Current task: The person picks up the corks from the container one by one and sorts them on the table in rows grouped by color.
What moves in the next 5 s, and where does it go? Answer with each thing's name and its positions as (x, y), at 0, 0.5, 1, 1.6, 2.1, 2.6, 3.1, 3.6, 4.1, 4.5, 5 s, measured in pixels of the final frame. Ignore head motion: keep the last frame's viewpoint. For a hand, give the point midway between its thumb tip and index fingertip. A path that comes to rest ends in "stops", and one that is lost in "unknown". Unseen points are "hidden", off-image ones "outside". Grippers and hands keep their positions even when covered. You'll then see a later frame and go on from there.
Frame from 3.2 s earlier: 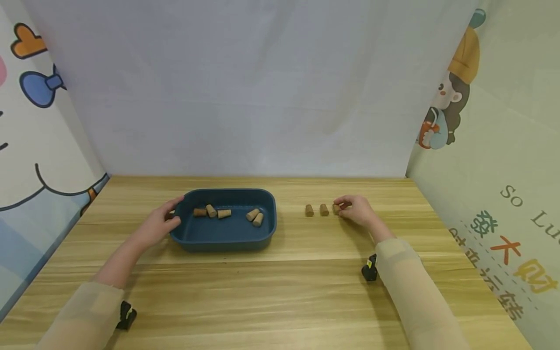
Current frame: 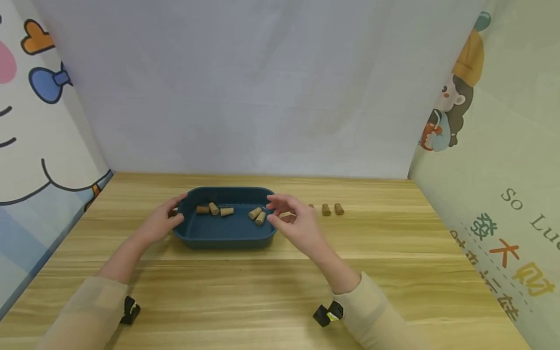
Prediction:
dark brown cork: (202, 209) (202, 209) (202, 209) (202, 209) (202, 209) (202, 209) (202, 209) (203, 214) (205, 221) stops
right hand: (265, 205) (238, 208) (224, 204) (214, 200) (211, 203) (206, 210) (205, 210) (205, 214) (207, 219) stops

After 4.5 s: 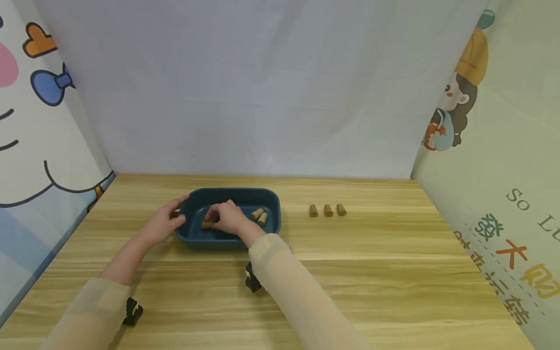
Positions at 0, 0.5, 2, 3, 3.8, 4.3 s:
dark brown cork: (207, 225) (206, 223) (233, 205) (260, 200) (296, 196) (318, 199)
right hand: (210, 221) (208, 220) (233, 202) (254, 198) (288, 195) (310, 197)

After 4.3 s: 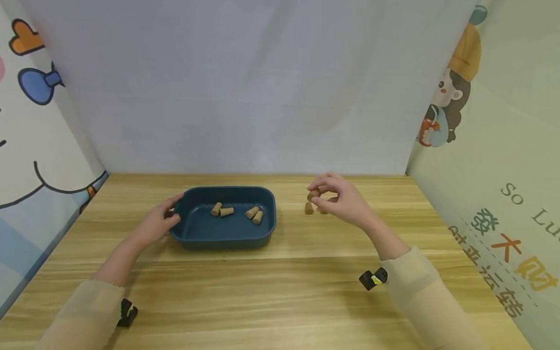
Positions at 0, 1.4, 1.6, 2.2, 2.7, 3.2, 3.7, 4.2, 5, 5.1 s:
dark brown cork: (313, 195) (353, 196) (352, 198) (350, 202) (351, 206) stops
right hand: (304, 194) (344, 196) (344, 197) (344, 199) (344, 203) (344, 203) (343, 204) (344, 204) (340, 199) (338, 198)

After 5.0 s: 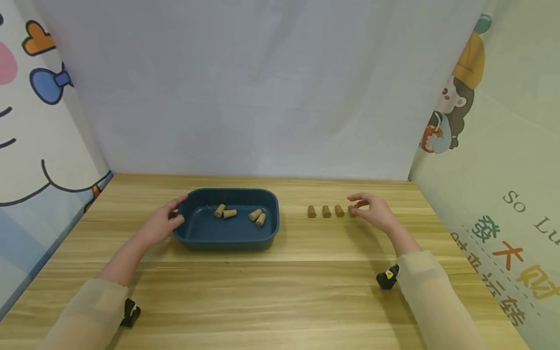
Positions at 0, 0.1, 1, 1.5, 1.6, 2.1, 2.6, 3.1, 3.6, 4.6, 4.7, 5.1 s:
right hand: (343, 202) (340, 202) (303, 206) (277, 207) (272, 207) (257, 205) (253, 205) (252, 207) (252, 209) (250, 209) (250, 208) (255, 203)

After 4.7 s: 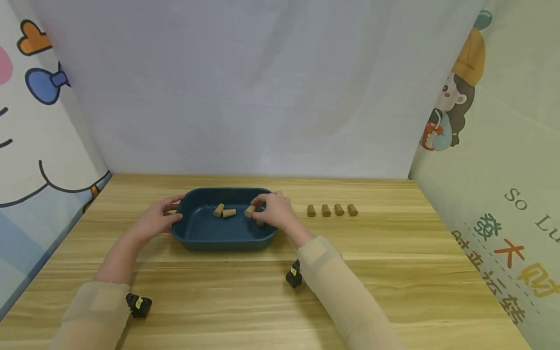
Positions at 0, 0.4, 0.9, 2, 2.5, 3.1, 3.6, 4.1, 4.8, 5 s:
light tan cork: (249, 211) (255, 205) (262, 202) (293, 203) (302, 219) (310, 228) (315, 227) stops
right hand: (250, 207) (255, 202) (261, 198) (291, 201) (298, 216) (307, 223) (311, 224) (311, 225) (313, 222) (311, 219)

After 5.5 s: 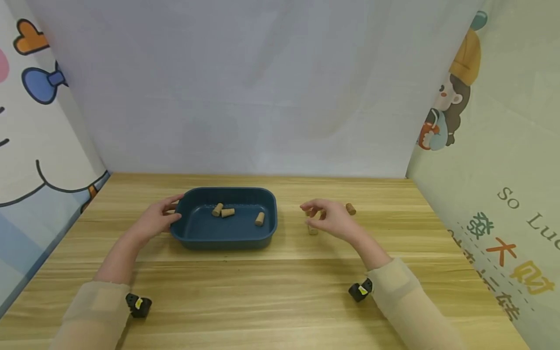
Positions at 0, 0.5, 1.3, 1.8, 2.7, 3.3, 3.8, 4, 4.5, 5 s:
light tan cork: (260, 219) (260, 219) (260, 219) (260, 219) (261, 218) (260, 221) (255, 217) (254, 213) (259, 208) (270, 203)
right hand: (298, 213) (281, 208) (260, 208) (257, 209) (255, 214) (255, 218) (251, 212) (251, 209) (256, 204) (268, 200)

